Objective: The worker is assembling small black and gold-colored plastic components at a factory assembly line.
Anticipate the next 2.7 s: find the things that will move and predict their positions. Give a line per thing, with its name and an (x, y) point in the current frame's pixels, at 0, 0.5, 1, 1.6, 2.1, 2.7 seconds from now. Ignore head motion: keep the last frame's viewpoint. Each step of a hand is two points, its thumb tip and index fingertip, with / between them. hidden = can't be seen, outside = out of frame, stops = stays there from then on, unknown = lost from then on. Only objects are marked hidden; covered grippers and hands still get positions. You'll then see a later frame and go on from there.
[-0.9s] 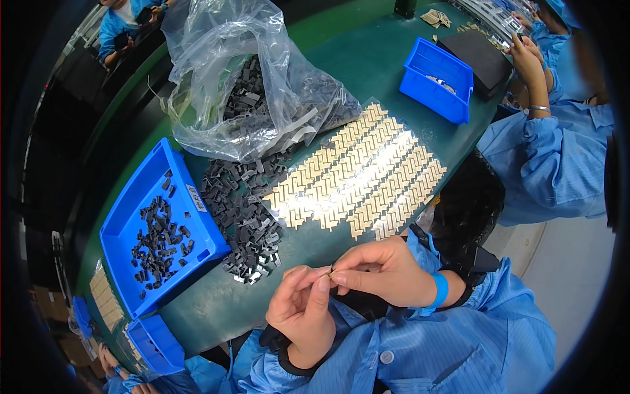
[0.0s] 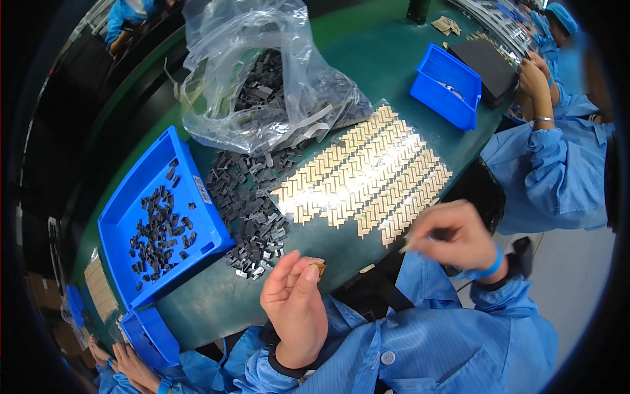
small black adhesive component: (321, 268) (341, 289) (364, 312) (344, 255) (332, 251) (329, 256)
small black plastic component: hidden hidden hidden hidden (307, 272) (335, 275)
left hand: (310, 275)/(295, 254) (346, 321)/(367, 325) (352, 338)/(375, 331) (278, 262)/(266, 251) (304, 276)/(297, 265) (320, 282)/(335, 264)
right hand: (419, 246)/(417, 243) (423, 247)/(422, 245) (365, 306)/(364, 305) (357, 253)/(360, 250) (345, 272)/(341, 250) (338, 282)/(336, 257)

